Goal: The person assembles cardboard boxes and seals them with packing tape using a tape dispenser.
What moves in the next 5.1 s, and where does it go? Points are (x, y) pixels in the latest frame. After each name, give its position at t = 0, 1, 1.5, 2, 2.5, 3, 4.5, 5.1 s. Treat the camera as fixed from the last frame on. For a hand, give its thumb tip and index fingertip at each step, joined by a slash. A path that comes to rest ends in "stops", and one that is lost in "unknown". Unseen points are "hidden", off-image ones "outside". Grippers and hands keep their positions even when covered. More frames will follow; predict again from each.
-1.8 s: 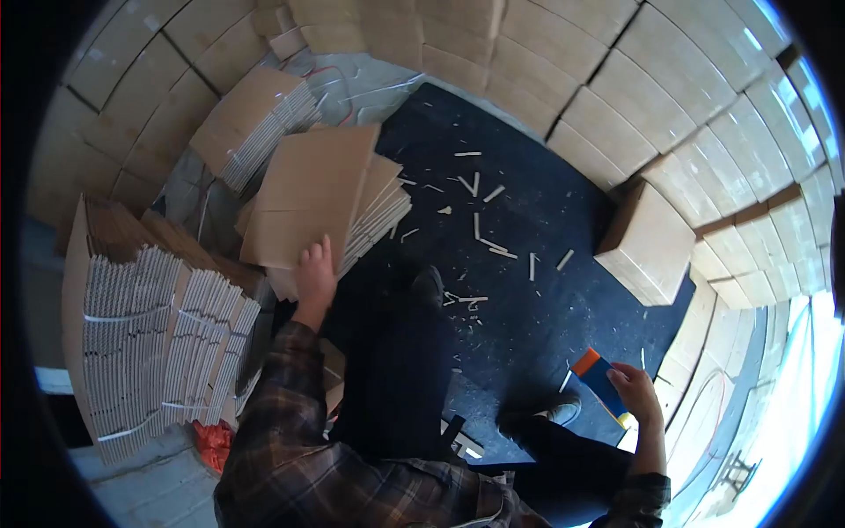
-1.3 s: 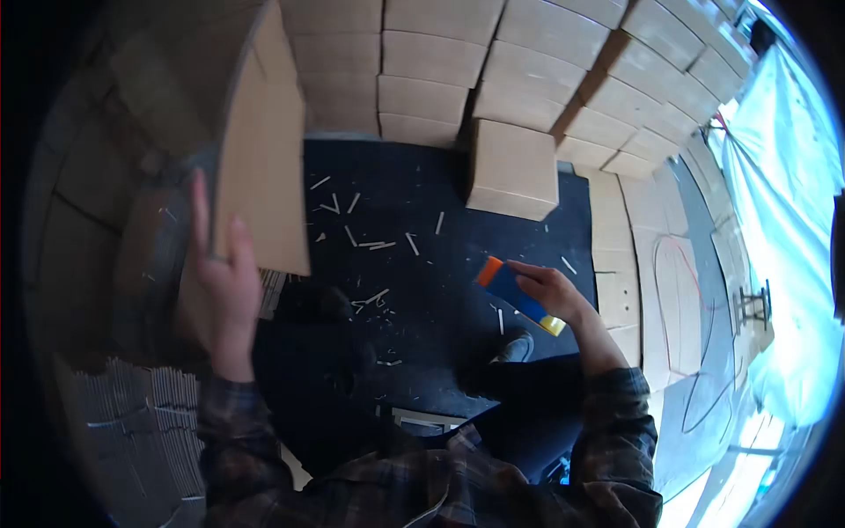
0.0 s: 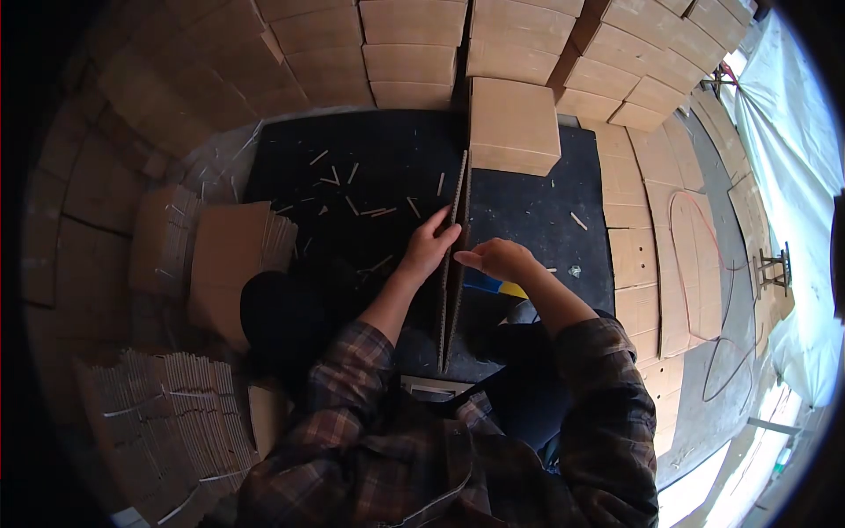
blue and orange tape dispenser: (491, 282) (532, 277) (526, 279) (525, 273) (526, 272) (516, 277) (505, 249) (426, 224)
brown cardboard box: (456, 264) (444, 279) (434, 270) (435, 270) (432, 268) (432, 267) (432, 270) (430, 276)
left hand: (460, 226)/(454, 205) (449, 363)/(430, 357) (448, 296)/(431, 301) (450, 234)/(445, 192) (488, 231)/(480, 239) (447, 244)/(433, 253) (433, 271)/(430, 246) (430, 270)/(426, 254)
right hand: (456, 258)/(472, 270) (487, 250)/(498, 262) (478, 251)/(488, 264) (474, 251)/(485, 261) (468, 252)/(480, 261) (460, 260)/(477, 261) (496, 253)/(522, 243) (418, 206)/(441, 208)

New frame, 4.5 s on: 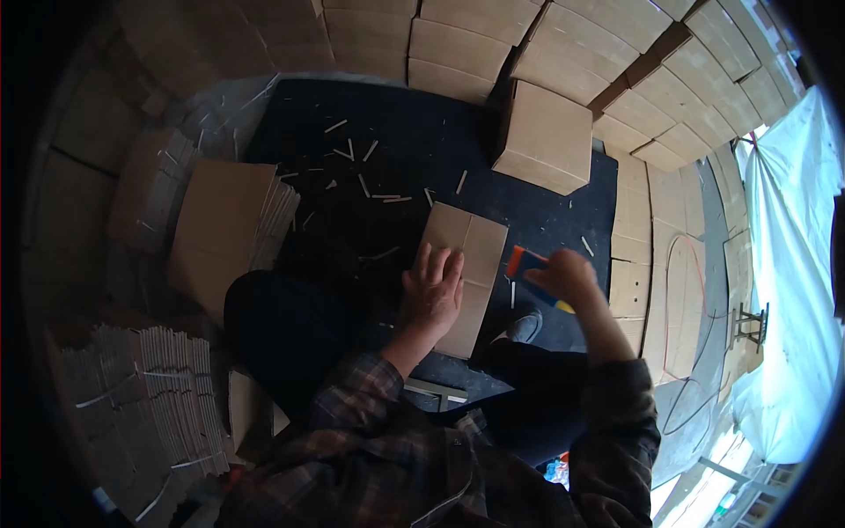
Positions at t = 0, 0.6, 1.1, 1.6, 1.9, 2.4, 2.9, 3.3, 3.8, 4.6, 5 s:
blue and orange tape dispenser: (536, 275) (469, 236) (469, 234) (472, 236) (471, 235) (464, 236) (468, 240) (470, 243) (471, 240) (486, 247) (487, 247)
left hand: (459, 282)/(460, 256) (457, 282)/(457, 265) (415, 209)/(439, 224) (427, 221)/(434, 222) (436, 221)/(442, 224) (409, 216)/(407, 215) (426, 226)/(420, 226) (410, 228)/(410, 214) (414, 227)/(429, 223) (488, 318)/(461, 264) (488, 314)/(462, 260)
right hand: (527, 277)/(552, 271) (467, 218)/(485, 221) (464, 219)/(489, 224) (478, 219)/(493, 226) (477, 220)/(493, 228) (463, 225)/(486, 234) (457, 225)/(488, 234) (459, 225)/(488, 231) (459, 223)/(488, 233) (462, 227)/(492, 225) (454, 232)/(480, 225)

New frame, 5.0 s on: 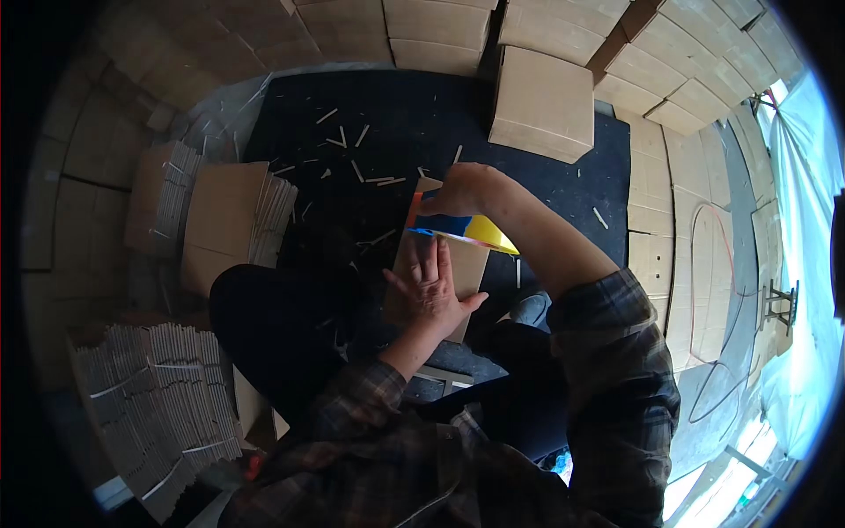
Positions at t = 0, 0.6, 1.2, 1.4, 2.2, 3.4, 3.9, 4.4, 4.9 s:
blue and orange tape dispenser: (458, 223) (577, 255) (537, 246) (520, 248) (496, 332) (440, 314) (445, 307) (445, 307) (452, 309)
left hand: (475, 296)/(439, 239) (472, 293)/(442, 240) (471, 294)/(441, 241) (471, 293)/(440, 241) (447, 290)/(466, 296) (358, 256)/(363, 255) (396, 269)/(393, 262) (382, 272)/(407, 271) (428, 325)/(403, 258)
right hand: (416, 209)/(451, 199) (578, 256)/(585, 247) (523, 238)/(539, 235) (505, 236)/(526, 229) (502, 340)/(516, 319) (438, 315)/(470, 315) (434, 301)/(469, 304) (436, 300)/(470, 303) (440, 302)/(478, 305)

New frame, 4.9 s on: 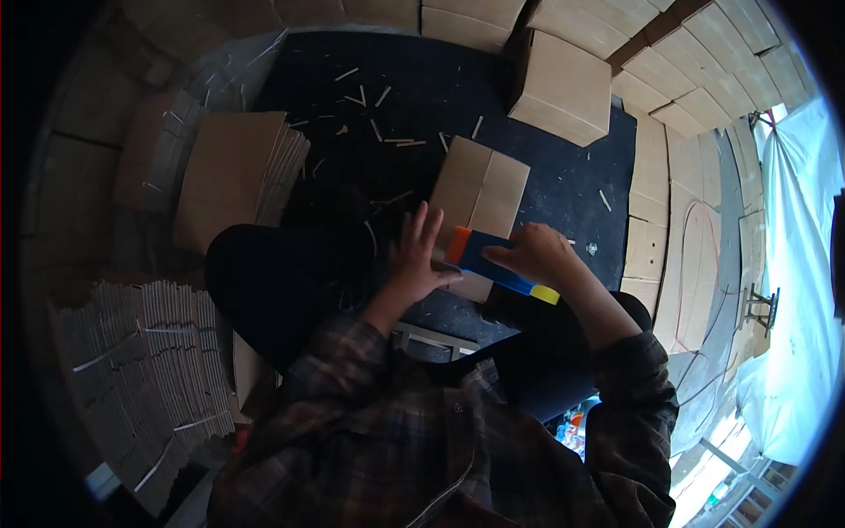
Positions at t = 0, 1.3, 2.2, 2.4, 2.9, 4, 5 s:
blue and orange tape dispenser: (496, 261) (528, 272) (554, 224) (563, 177) (582, 204) (561, 231) (493, 200)
brown cardboard box: (477, 219) (482, 222) (469, 221) (471, 219) (478, 215) (482, 202) (482, 202)
left hand: (459, 282)/(441, 212) (461, 274)/(441, 207) (454, 170)/(449, 177) (382, 218)/(389, 230) (414, 206)/(413, 211) (477, 185)/(505, 204) (385, 161)/(386, 168)
right hand: (488, 253)/(519, 260) (524, 263)/(536, 261) (511, 216)/(522, 214) (539, 171)/(554, 171) (559, 208)/(571, 200) (582, 227)/(576, 223) (494, 188)/(511, 195)

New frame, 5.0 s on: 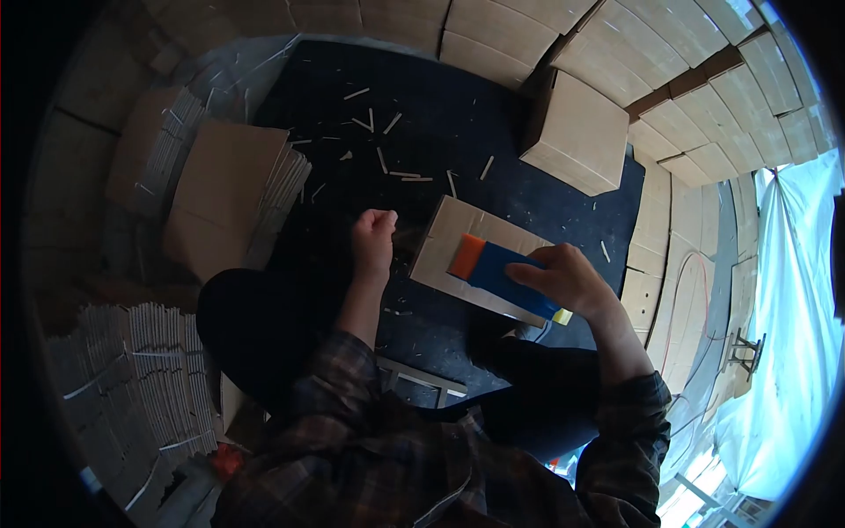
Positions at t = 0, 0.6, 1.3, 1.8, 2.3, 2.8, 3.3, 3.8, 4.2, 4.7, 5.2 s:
blue and orange tape dispenser: (506, 276) (494, 262) (482, 258) (487, 260) (545, 287) (597, 313) (596, 312) (621, 324) (579, 303) (575, 301) (585, 321)
brown cardboard box: (486, 261) (486, 261) (484, 262) (479, 259) (500, 268) (517, 272) (524, 276) (535, 272) (537, 271) (525, 269) (505, 266)
left hand: (393, 211)/(393, 217) (394, 203)/(394, 210) (411, 235)/(403, 229) (419, 241)/(407, 220) (461, 299)/(454, 227) (464, 297)/(457, 228) (574, 283)/(572, 247) (574, 257)/(568, 250) (573, 255)/(567, 249) (572, 254)/(567, 249) (565, 254)/(566, 230)
right hand: (509, 267)/(523, 270) (486, 247)/(517, 261) (471, 244)/(503, 255) (473, 244)/(508, 257) (539, 287)/(558, 284) (602, 315)/(609, 305) (597, 315)/(604, 305) (627, 327)/(626, 318) (580, 304)/(585, 300) (545, 291)/(546, 284) (551, 304)/(557, 299)

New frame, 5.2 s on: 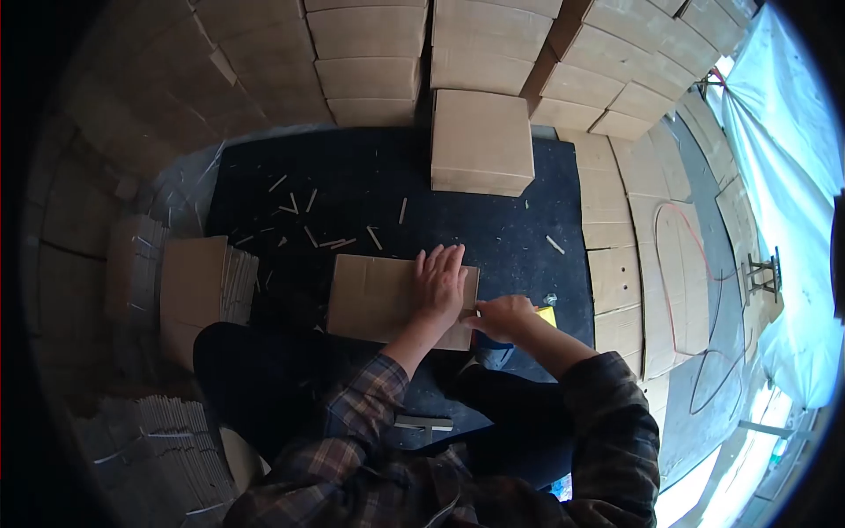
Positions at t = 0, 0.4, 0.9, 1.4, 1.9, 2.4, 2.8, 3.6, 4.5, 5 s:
blue and orange tape dispenser: (515, 329) (509, 329) (516, 339) (587, 230) (557, 192) (556, 191) (540, 275) (450, 321) (468, 319) (454, 363)
brown cardboard box: (401, 302) (400, 302) (409, 309) (497, 132) (494, 114) (491, 114) stops
flattened brown cardboard box: (193, 293) (193, 293) (193, 293) (193, 293) (193, 293) (193, 293) (193, 293) (189, 306) (206, 225) (380, 320)
left hand: (464, 270)/(458, 246) (341, 263)/(330, 246) (345, 300)/(344, 296) (438, 198)/(416, 153) (446, 156)/(437, 136) (441, 160)/(427, 136) (320, 232)/(322, 209) (222, 366)/(201, 352) (161, 309)/(158, 297) (399, 413)/(389, 385)
right hand: (465, 324)/(480, 316) (465, 326)/(470, 314) (466, 337)/(477, 327) (557, 213)/(566, 203) (543, 164)/(549, 165) (540, 166)/(548, 166) (542, 255)/(542, 258) (447, 304)/(459, 293) (464, 301)/(461, 276) (418, 352)/(438, 338)

